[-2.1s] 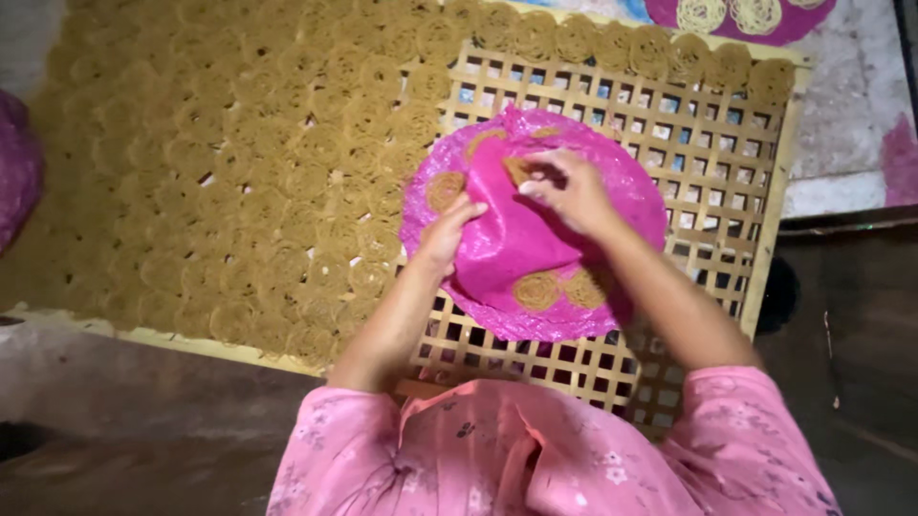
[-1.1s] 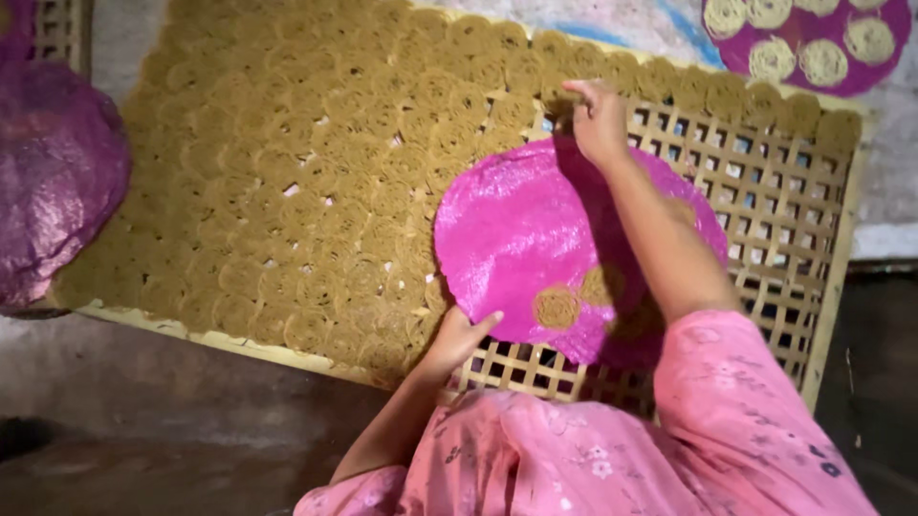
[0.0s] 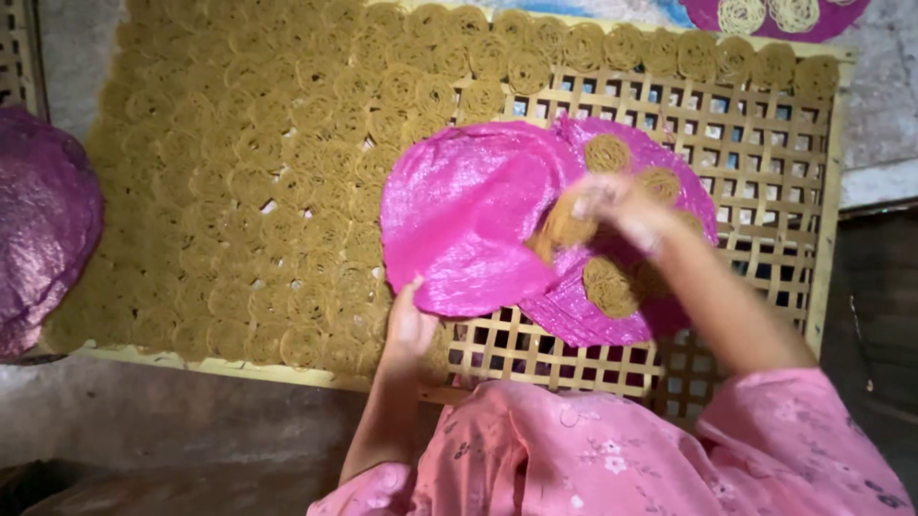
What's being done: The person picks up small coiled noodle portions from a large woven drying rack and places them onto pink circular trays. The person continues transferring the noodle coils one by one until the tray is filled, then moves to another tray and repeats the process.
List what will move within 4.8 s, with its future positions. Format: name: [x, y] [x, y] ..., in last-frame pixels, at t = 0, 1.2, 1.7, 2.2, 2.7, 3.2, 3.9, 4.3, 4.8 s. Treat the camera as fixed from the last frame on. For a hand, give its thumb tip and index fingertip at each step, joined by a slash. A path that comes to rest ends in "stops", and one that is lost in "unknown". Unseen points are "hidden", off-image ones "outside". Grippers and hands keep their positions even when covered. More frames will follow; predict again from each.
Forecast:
pink round plastic sheet: [480, 218] [519, 205] [519, 205] [519, 205] [515, 202] [249, 189] [339, 208] stops
brown noodle coil: [571, 221] [619, 84] [590, 71] [614, 56] stops
brown noodle coil: hidden [497, 209] [509, 190] [604, 105] [626, 78] [658, 58] stops
brown noodle coil: [607, 155] [607, 155] [607, 155] [607, 155] [607, 155] [584, 111] [677, 84] [704, 56] [704, 56]
brown noodle coil: [657, 186] [657, 186] [657, 186] [657, 186] [657, 186] [657, 186] [657, 186] [664, 161] [709, 110]
left hand: [423, 274]/[434, 257] [511, 210]/[509, 197] [506, 190]/[505, 158] [507, 184]/[499, 166] [426, 208]/[404, 179] [177, 236]/[102, 242] [567, 314]/[581, 296] [575, 298]/[586, 281] [590, 285]/[590, 265]
right hand: [577, 207]/[567, 197] [621, 70]/[618, 52] [591, 82]/[605, 43] [604, 99]/[610, 88] [633, 76]/[641, 64] [577, 133]/[585, 120] [664, 78]/[677, 60] [666, 170]/[670, 152] [731, 91]/[720, 89]

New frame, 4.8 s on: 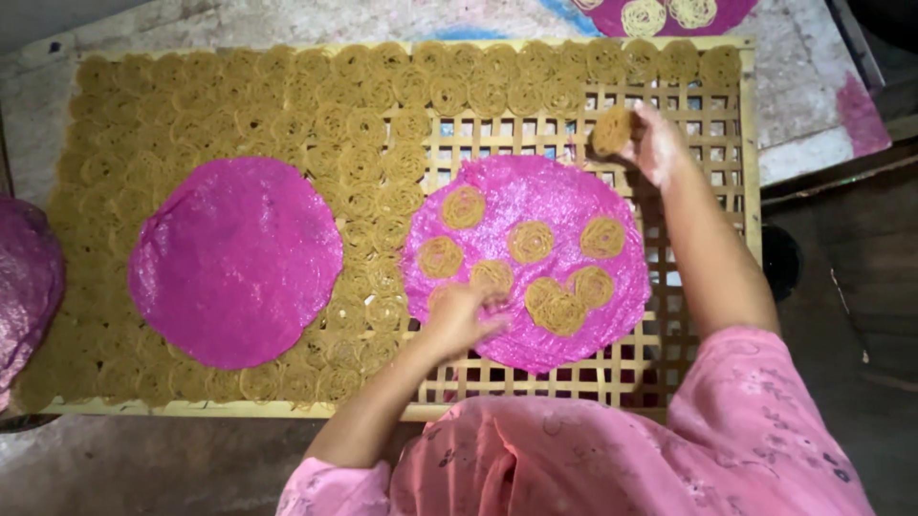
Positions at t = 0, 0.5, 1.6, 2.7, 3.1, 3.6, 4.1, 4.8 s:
brown noodle coil: [614, 132] [627, 102] [610, 86] [610, 86] [610, 86] [610, 86] hidden hidden
brown noodle coil: [463, 208] [491, 212] [662, 99] [617, 96] [617, 96] [617, 96] hidden hidden
brown noodle coil: [531, 241] [531, 241] [553, 239] [676, 93] [648, 95] [648, 95] hidden hidden
brown noodle coil: [602, 236] [602, 236] [602, 236] [605, 229] [645, 149] [690, 107] [618, 142] [618, 142]
brown noodle coil: [440, 258] [440, 258] [440, 258] [440, 258] [440, 258] [415, 255] [395, 247] [400, 153]
left hand: [498, 316]/[498, 296] [478, 215]/[468, 206] [535, 241]/[530, 231] [601, 229]/[593, 231] [587, 192]/[590, 181] [403, 269]/[391, 246] [408, 248]/[404, 221] [400, 379]/[394, 345]
right hand: [631, 113]/[623, 110] [628, 105]/[643, 83] [651, 112]/[658, 104] [674, 99]/[687, 87] [654, 150]/[655, 134] [692, 104]/[707, 89] [456, 237]/[452, 228] [419, 145]/[415, 130]

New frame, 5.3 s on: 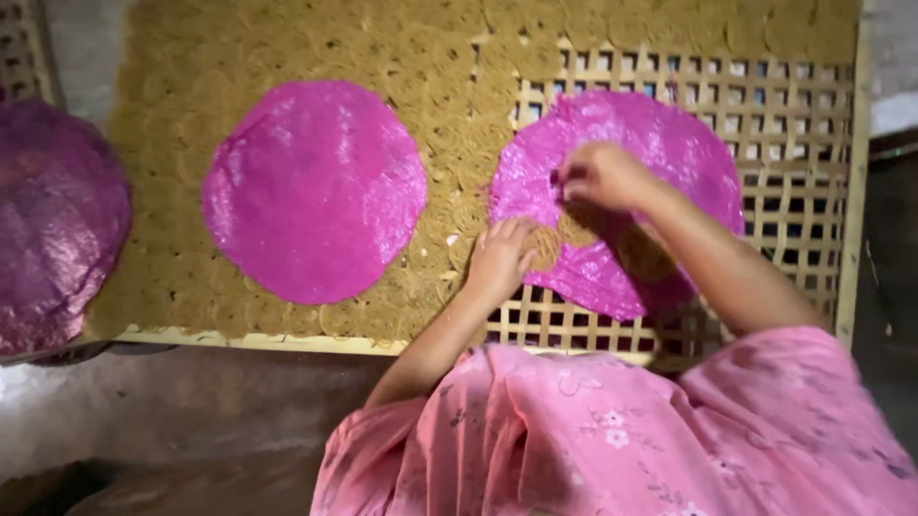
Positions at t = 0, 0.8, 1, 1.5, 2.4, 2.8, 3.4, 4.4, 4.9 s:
pink round plastic sheet: [617, 204] [617, 204] [617, 204] [617, 204] [617, 204] [611, 221] [556, 204] [474, 200] [474, 188]
brown noodle coil: [578, 225] [578, 235] [585, 229] [593, 96] [595, 76] [595, 76] hidden hidden hidden
brown noodle coil: [541, 248] [537, 256] [530, 262] [484, 241] [610, 106] [630, 90] hidden hidden hidden
brown noodle coil: [690, 243] [690, 243] [690, 243] hidden hidden hidden [628, 232] [646, 75] [661, 70]
brown noodle coil: [644, 255] [644, 255] [644, 255] [644, 255] [644, 255] [644, 255] [644, 255] [512, 254] [511, 250]
left hand: [533, 256]/[532, 225] [548, 256]/[537, 239] [536, 250]/[531, 243] [488, 232]/[485, 221] [581, 204]/[579, 178] [525, 227]/[517, 198] [431, 211]/[431, 214] [511, 237]/[505, 212] [504, 241]/[505, 224]
right hand: [569, 183]/[566, 169] [579, 247]/[576, 229] [584, 221]/[579, 217] [609, 89]/[602, 76] [628, 92]/[628, 76] [642, 85]/[657, 61] [635, 255]/[631, 233] [651, 77]/[660, 60] [602, 142]/[607, 131]

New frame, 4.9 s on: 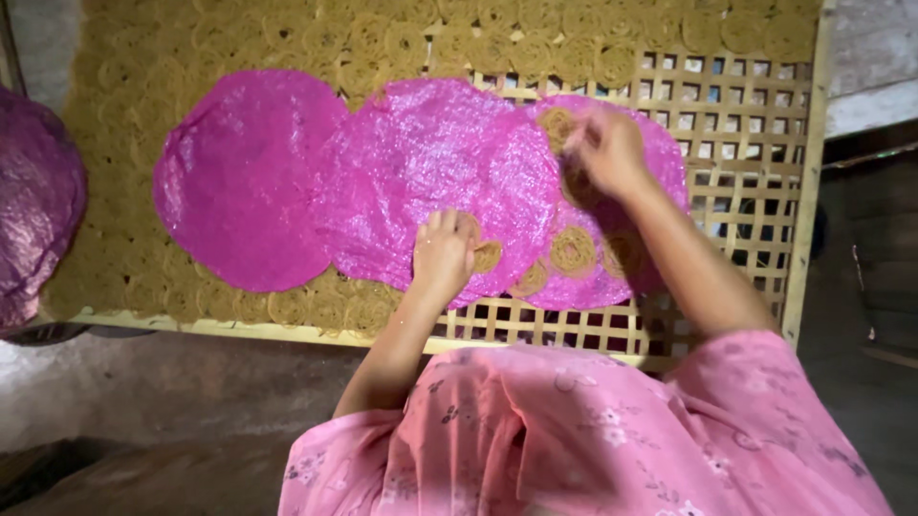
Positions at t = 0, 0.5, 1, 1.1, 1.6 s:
pink round plastic sheet: [442, 191] [419, 209] [442, 199] stops
brown noodle coil: [480, 254] [525, 244] [579, 193] [587, 194] [553, 210]
brown noodle coil: [579, 183] [567, 197] [616, 155] [635, 140] [670, 74]
left hand: [468, 248]/[469, 231] [487, 267]/[480, 237] [588, 212]/[576, 160] [588, 198]/[583, 170] [552, 203]/[555, 195]
right hand: [567, 144]/[573, 134] [588, 196]/[583, 184] [640, 151]/[625, 134] [665, 135]/[651, 118] [681, 75]/[684, 63]

